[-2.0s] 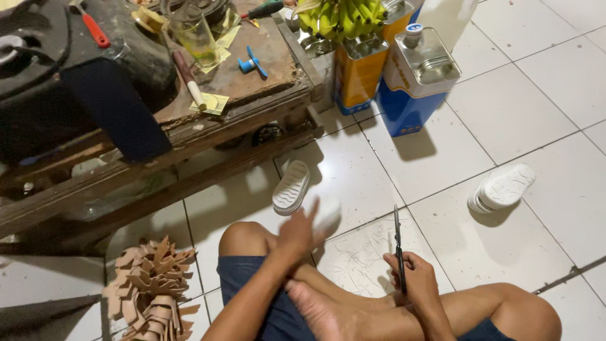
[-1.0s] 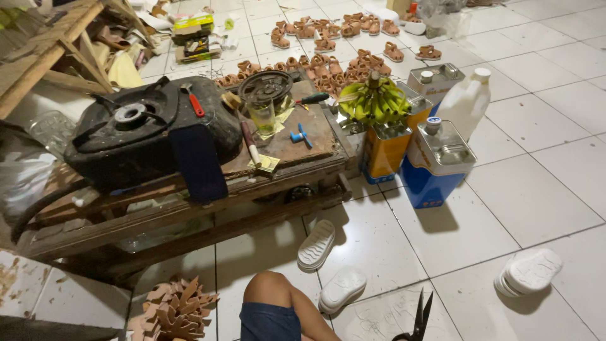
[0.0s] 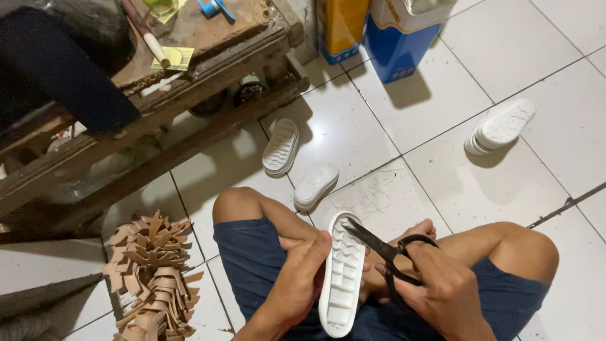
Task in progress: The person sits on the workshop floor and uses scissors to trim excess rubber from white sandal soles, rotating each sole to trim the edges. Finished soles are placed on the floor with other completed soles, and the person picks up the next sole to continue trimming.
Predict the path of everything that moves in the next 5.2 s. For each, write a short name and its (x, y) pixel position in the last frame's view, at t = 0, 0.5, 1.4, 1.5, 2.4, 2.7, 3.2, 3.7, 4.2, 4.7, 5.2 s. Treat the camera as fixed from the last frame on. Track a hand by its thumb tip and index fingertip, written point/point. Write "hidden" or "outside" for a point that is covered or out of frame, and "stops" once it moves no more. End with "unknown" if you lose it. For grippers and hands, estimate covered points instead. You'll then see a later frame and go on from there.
black scissors: (388, 252) (407, 275) (399, 271) (399, 270) (414, 270) (418, 273) (414, 245) (420, 288) (421, 291) (397, 279) (418, 267)
white sandal sole: (343, 275) (349, 263) (364, 266) (363, 273) (342, 295) (328, 300) (348, 290) (312, 261) (329, 257) (351, 261) (370, 252)
left hand: (324, 234)/(361, 254) (326, 245)/(330, 205) (332, 246)/(346, 217) (331, 246)/(348, 220) (339, 236)/(365, 279) (345, 233)/(363, 279) (351, 277)/(369, 261) (354, 296)/(335, 218) (358, 304)/(363, 255) (363, 320)/(370, 280) (335, 228)/(345, 197)
right hand: (392, 271)/(409, 247) (399, 302)/(405, 280) (403, 297)/(409, 278) (403, 292)/(410, 279) (408, 290)/(434, 276) (415, 298)/(438, 282) (401, 273)/(391, 261) (406, 318)/(429, 279) (411, 316)/(440, 300) (396, 298)/(414, 291) (402, 292)/(403, 275)

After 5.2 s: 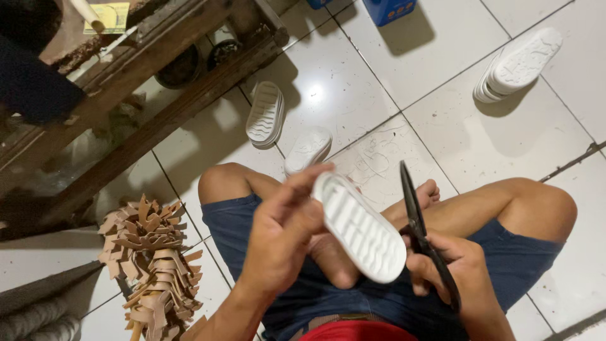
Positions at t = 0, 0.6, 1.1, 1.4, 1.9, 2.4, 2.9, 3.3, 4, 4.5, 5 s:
black scissors: (419, 232) (397, 253) (387, 244) (386, 239) (400, 237) (416, 233) (407, 240) (409, 265) (409, 262) (383, 248) (415, 236)
white sandal sole: (360, 227) (359, 231) (333, 244) (328, 251) (325, 278) (322, 288) (290, 241) (301, 263) (304, 219) (319, 231) (349, 218)
left hand: (318, 204)/(330, 166) (314, 219)/(322, 178) (311, 234)/(316, 189) (312, 232)/(318, 193) (311, 219)/(343, 217) (339, 226)/(361, 247) (341, 245)/(330, 208) (341, 257)/(312, 209) (348, 286)/(335, 224) (330, 309)/(355, 247) (357, 226)/(363, 211)
right hand: (401, 260)/(403, 241) (391, 278)/(406, 255) (393, 263)/(401, 246) (395, 259)/(404, 238) (411, 254)/(424, 247) (395, 263)/(394, 246) (399, 268)/(392, 254) (389, 298)/(406, 262) (395, 288)/(423, 277) (387, 271)/(400, 253) (386, 262)/(381, 257)

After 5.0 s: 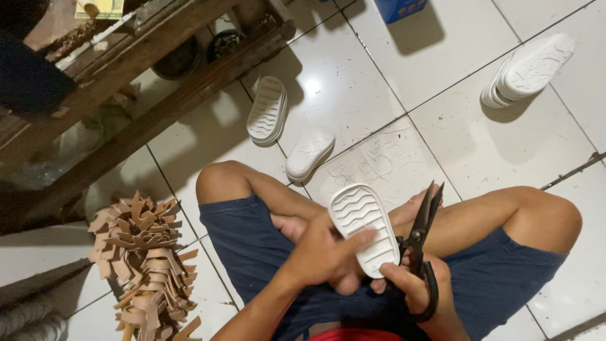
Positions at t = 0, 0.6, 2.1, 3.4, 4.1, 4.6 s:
black scissors: (419, 242) (425, 147) (398, 249) (410, 251) (416, 256) (423, 258)
white sandal sole: (365, 230) (381, 113) (394, 102) stops
white sandal sole: (311, 152) (311, 152) (352, 228) (352, 286) (333, 295) (294, 272)
left hand: (364, 232)/(369, 216) (298, 108)/(276, 86) (328, 216)/(326, 167) (325, 226)/(360, 231) (335, 219)/(365, 256) (349, 222)/(365, 235)
right hand: (389, 268)/(383, 261) (403, 160)/(396, 165) (389, 275)/(402, 255) (411, 270)/(427, 260) (401, 279)/(433, 270) (409, 282)/(426, 264)

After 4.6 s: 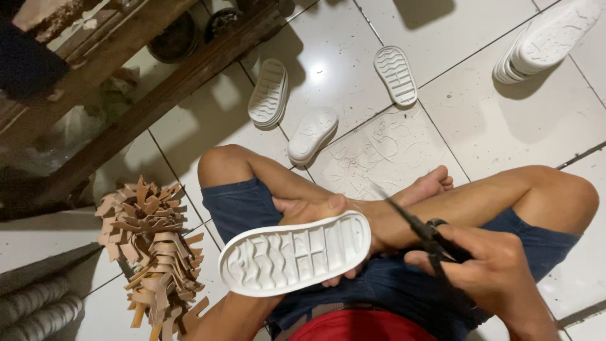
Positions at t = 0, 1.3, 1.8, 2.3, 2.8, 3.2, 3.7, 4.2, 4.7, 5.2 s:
black scissors: (428, 239) (421, 252) (425, 257) (419, 255) (396, 240) (421, 219) (417, 241) (420, 241) (424, 244) (429, 244)
white sandal sole: (295, 254) (318, 207) (316, 207) (331, 214) (352, 280) (372, 238) (373, 248) (362, 264) (344, 276) (331, 278)
left hand: (351, 202)/(368, 216) (351, 267)/(334, 185) (354, 270)/(325, 175) (357, 279)/(358, 216) outside/(365, 278) (333, 241)/(355, 173) (342, 237)/(348, 183) (333, 233)/(352, 192) (332, 230)/(365, 223) (341, 225)/(349, 257)
right hand: (413, 263)/(431, 245) (408, 282)/(432, 264) (408, 282)/(432, 263) (401, 278)/(428, 268) (402, 268)/(408, 241) (412, 258)/(392, 227) (415, 264)/(428, 241) (405, 267)/(434, 241) (412, 268)/(440, 244) (416, 272)/(444, 246)

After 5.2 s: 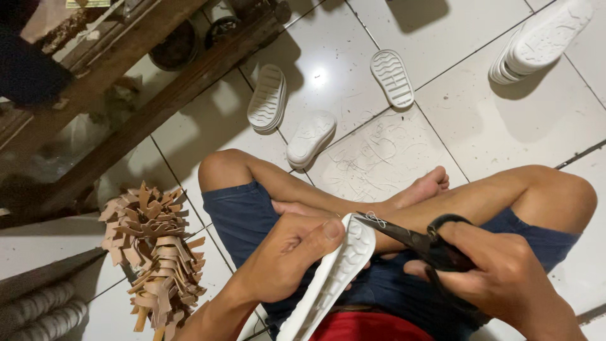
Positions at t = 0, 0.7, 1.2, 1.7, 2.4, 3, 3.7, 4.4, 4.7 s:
black scissors: (426, 244) (426, 253) (424, 242) (440, 253) (418, 253) (413, 252) (406, 246) (419, 216) (438, 113)
white sandal sole: (329, 279) (312, 280) (335, 255) (344, 266) (290, 244) (299, 243) (337, 233) (376, 196) (404, 71)
left hand: (336, 225)/(346, 258) (334, 219)/(356, 258) (324, 200)/(366, 228) (337, 211)/(380, 236) (348, 272)/(312, 182) (352, 281)/(318, 189) (369, 297)/(367, 244) (363, 187)/(377, 187) (340, 129)/(326, 106)
right hand: (414, 272)/(442, 246) (416, 286)/(442, 259) (410, 269)/(438, 236) (416, 268)/(428, 259) (402, 293)/(426, 246) (391, 277)/(419, 258) (394, 265)/(427, 254) (392, 229)/(386, 225) (417, 115)/(408, 126)

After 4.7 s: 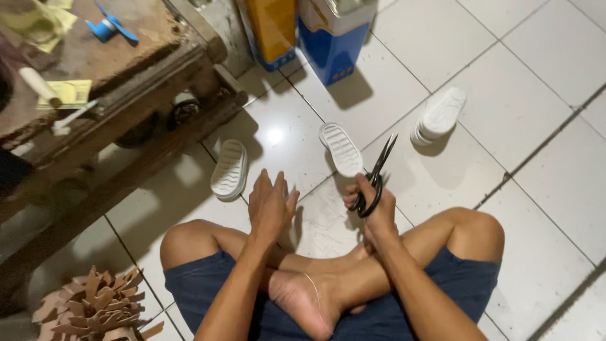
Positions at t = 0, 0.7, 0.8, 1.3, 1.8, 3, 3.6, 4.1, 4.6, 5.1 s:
black scissors: (375, 176) (359, 273) (361, 278) (352, 273) (355, 269) (373, 278) (364, 287) (372, 290) (368, 282) (373, 286)
white sandal sole: (343, 151) (330, 154) stops
white sandal sole: (275, 217) (279, 241) (284, 251) (312, 276) (312, 304) (264, 316) (268, 278) (279, 274) (299, 291) (307, 282)
left hand: (297, 194)/(283, 174) (234, 232)/(242, 191) (243, 247)/(249, 200) (279, 269)/(285, 226) (283, 272)/(312, 254) (293, 252)/(324, 294) (311, 311)/(291, 245) (315, 326)/(297, 252) outside/(329, 279) (274, 280)/(274, 232)
right hand: (359, 178)/(354, 187) (354, 310)/(363, 268) (356, 316)/(369, 273) (359, 299)/(364, 273) (357, 290)/(372, 276) (368, 309)/(382, 288) (352, 307)/(352, 288) (369, 323)/(388, 303) (358, 305)/(353, 287) (363, 308)/(365, 286)

